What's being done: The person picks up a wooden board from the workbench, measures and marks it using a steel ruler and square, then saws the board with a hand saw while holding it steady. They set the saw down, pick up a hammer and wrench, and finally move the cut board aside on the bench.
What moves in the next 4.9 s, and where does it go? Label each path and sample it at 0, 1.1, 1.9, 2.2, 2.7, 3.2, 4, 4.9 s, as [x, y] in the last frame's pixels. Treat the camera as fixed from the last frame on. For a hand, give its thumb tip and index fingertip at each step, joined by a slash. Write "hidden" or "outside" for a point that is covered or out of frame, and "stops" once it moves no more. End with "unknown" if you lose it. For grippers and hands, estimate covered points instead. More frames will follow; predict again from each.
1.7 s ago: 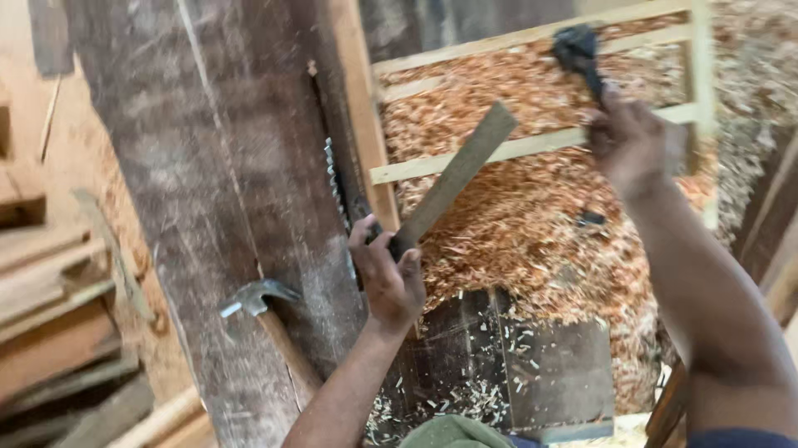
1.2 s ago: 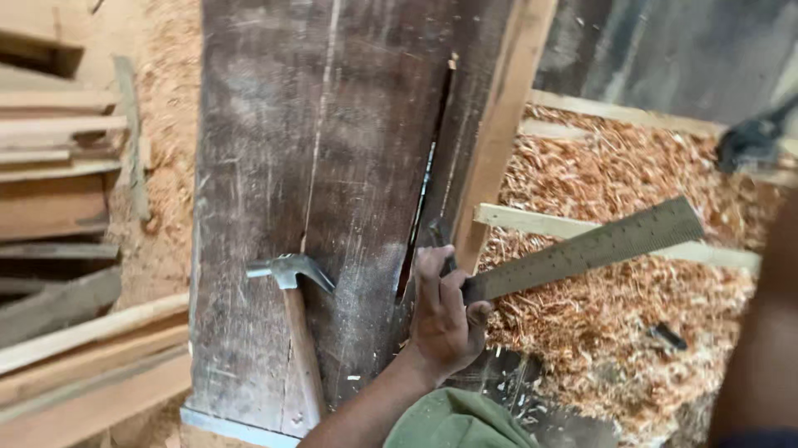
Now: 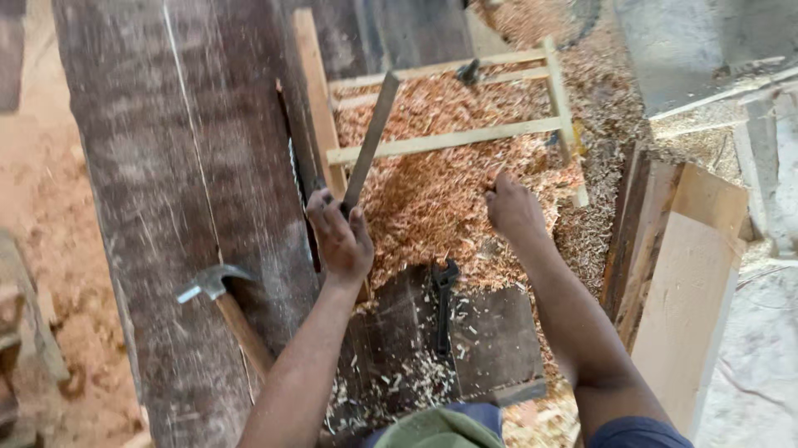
steel try square: [363, 162] [368, 167] [366, 181] [378, 168] [389, 159] [375, 161] [354, 129] [283, 195]
black adjustable wrench: [443, 305] [443, 305] [443, 305] [443, 305] [443, 305] [443, 305] [436, 343] [435, 346]
left hand: [357, 208]/[342, 203] [356, 216]/[349, 209] [355, 220]/[349, 213] [358, 216]/[352, 213] [362, 215]/[353, 210] [362, 209]/[353, 204] [363, 187]/[354, 186] [288, 234]/[269, 233]
right hand: [488, 192]/[498, 194] [496, 202]/[497, 201] [501, 207]/[507, 206] [510, 196]/[491, 190] [482, 91]/[478, 71] [455, 306]/[478, 287] [430, 381]/[429, 357] [355, 165]/[349, 123]

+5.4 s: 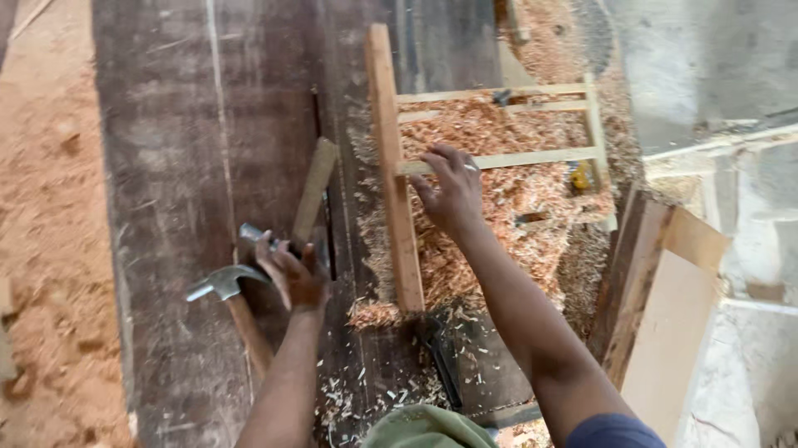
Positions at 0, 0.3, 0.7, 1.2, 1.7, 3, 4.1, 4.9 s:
steel try square: [308, 209] [301, 203] [300, 197] [300, 197] [302, 193] [309, 201] [346, 204] [327, 199]
left hand: [309, 244]/[284, 241] [303, 242]/[282, 241] [302, 237]/[281, 237] [302, 237]/[282, 239] [303, 237]/[283, 237] [306, 242]/[300, 237] [358, 231]/[349, 223] [360, 231]/[353, 227]
right hand: [424, 180]/[428, 158] [488, 229]/[505, 220] [457, 232]/[468, 220] [460, 233]/[481, 222] [444, 233]/[460, 224] [464, 212]/[462, 217] [438, 192]/[436, 195] [408, 222]/[411, 225]

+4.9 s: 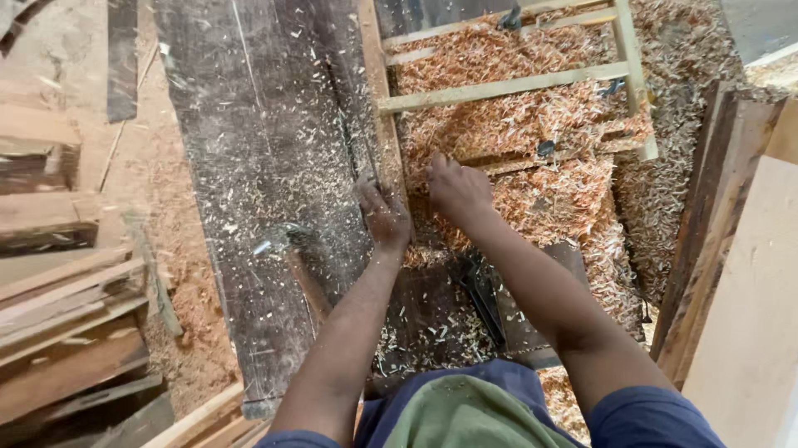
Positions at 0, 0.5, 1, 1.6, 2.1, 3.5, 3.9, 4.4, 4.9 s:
steel try square: [352, 156] [357, 165] [360, 145] [369, 142] [375, 143] [376, 129] [381, 138] [371, 145] [330, 194]
ladder-like wooden fence frame: [499, 87] [499, 87] [499, 87] [499, 87] [499, 87] [499, 87] [499, 87] [497, 80] [565, 69]
left hand: [386, 182]/[382, 180] [394, 181]/[379, 171] [401, 190]/[380, 181] [387, 190]/[387, 192] [383, 192]/[386, 191] [386, 186]/[385, 180] [393, 188]/[388, 187] [388, 183]/[382, 184] [367, 209]/[361, 209]
right hand: [436, 169]/[442, 172] [453, 146]/[444, 138] [476, 46]/[473, 52] outside [452, 31]/[456, 24] [412, 7]/[425, 13] outside [357, 10]/[356, 11] [431, 87]/[416, 44]

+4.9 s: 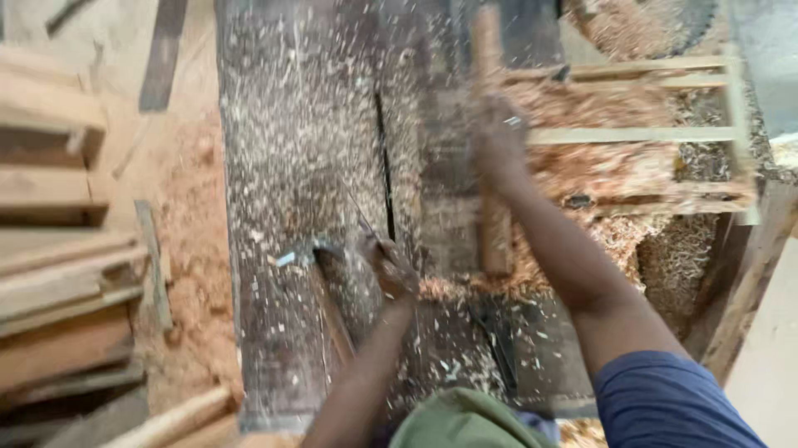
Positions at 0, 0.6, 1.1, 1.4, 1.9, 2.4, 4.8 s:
steel try square: [362, 218] [388, 208] [408, 210] [414, 213] [430, 207] [424, 204] hidden
ladder-like wooden fence frame: [611, 134] [623, 135] [610, 129] [597, 134] [622, 135] [592, 141] [581, 243]
left hand: [397, 237]/[389, 236] [384, 240]/[361, 237] [384, 239]/[367, 234] [388, 233]/[376, 223] [391, 215]/[390, 201] [391, 210]/[368, 183] unknown
right hand: [475, 130]/[466, 89] [503, 254]/[533, 219] [511, 269]/[539, 233] [483, 255]/[513, 224] [508, 252]/[535, 229] [506, 268]/[538, 237] [512, 266]/[531, 262]

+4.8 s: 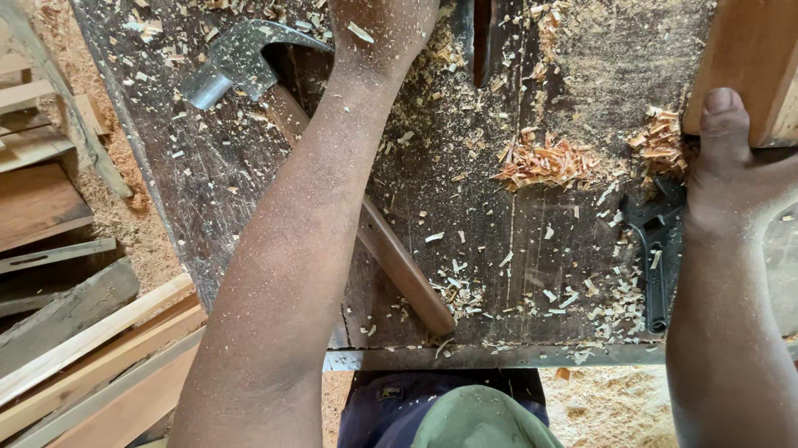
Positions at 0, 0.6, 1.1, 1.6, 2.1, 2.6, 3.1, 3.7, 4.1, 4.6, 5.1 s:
black adjustable wrench: [653, 259] [653, 259] [653, 259] [653, 259] [653, 259] [653, 259] [653, 259] [674, 239] outside outside outside
ladder-like wooden fence frame: [754, 62] [776, 42] hidden hidden hidden hidden hidden hidden hidden hidden hidden
right hand: [725, 95]/[757, 86] [721, 127]/outside outside outside outside outside outside [657, 254]/[681, 217] outside outside outside

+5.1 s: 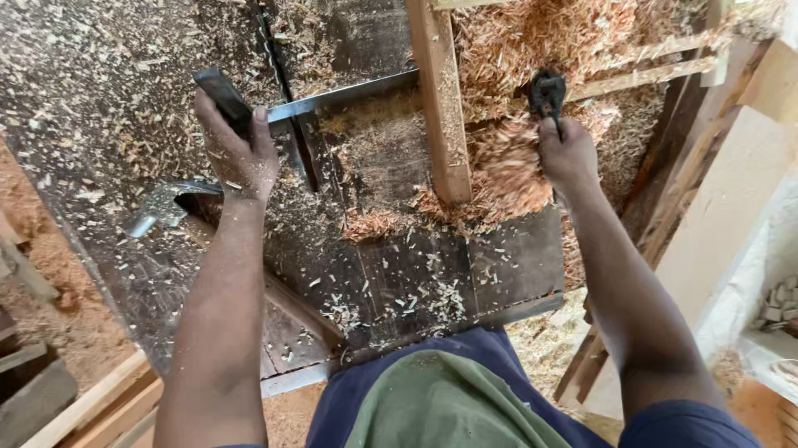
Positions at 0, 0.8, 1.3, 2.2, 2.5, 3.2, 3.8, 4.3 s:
steel try square: [318, 102] [325, 98] [325, 97] [328, 97] [334, 96] outside outside outside
black adjustable wrench: [551, 118] [566, 112] [577, 85] [566, 115] [561, 120] [553, 131] [578, 130] outside
left hand: [255, 104]/[198, 82] [262, 98]/[202, 75] [266, 100]/[212, 80] [265, 99]/[210, 75] [273, 103]/[228, 78] outside outside outside
right hand: [553, 114]/[549, 124] [572, 105]/[561, 125] [586, 78]/[598, 87] [564, 130]/[573, 162] [563, 136]/[568, 163] [550, 143]/[548, 166] [582, 150]/[586, 180] outside

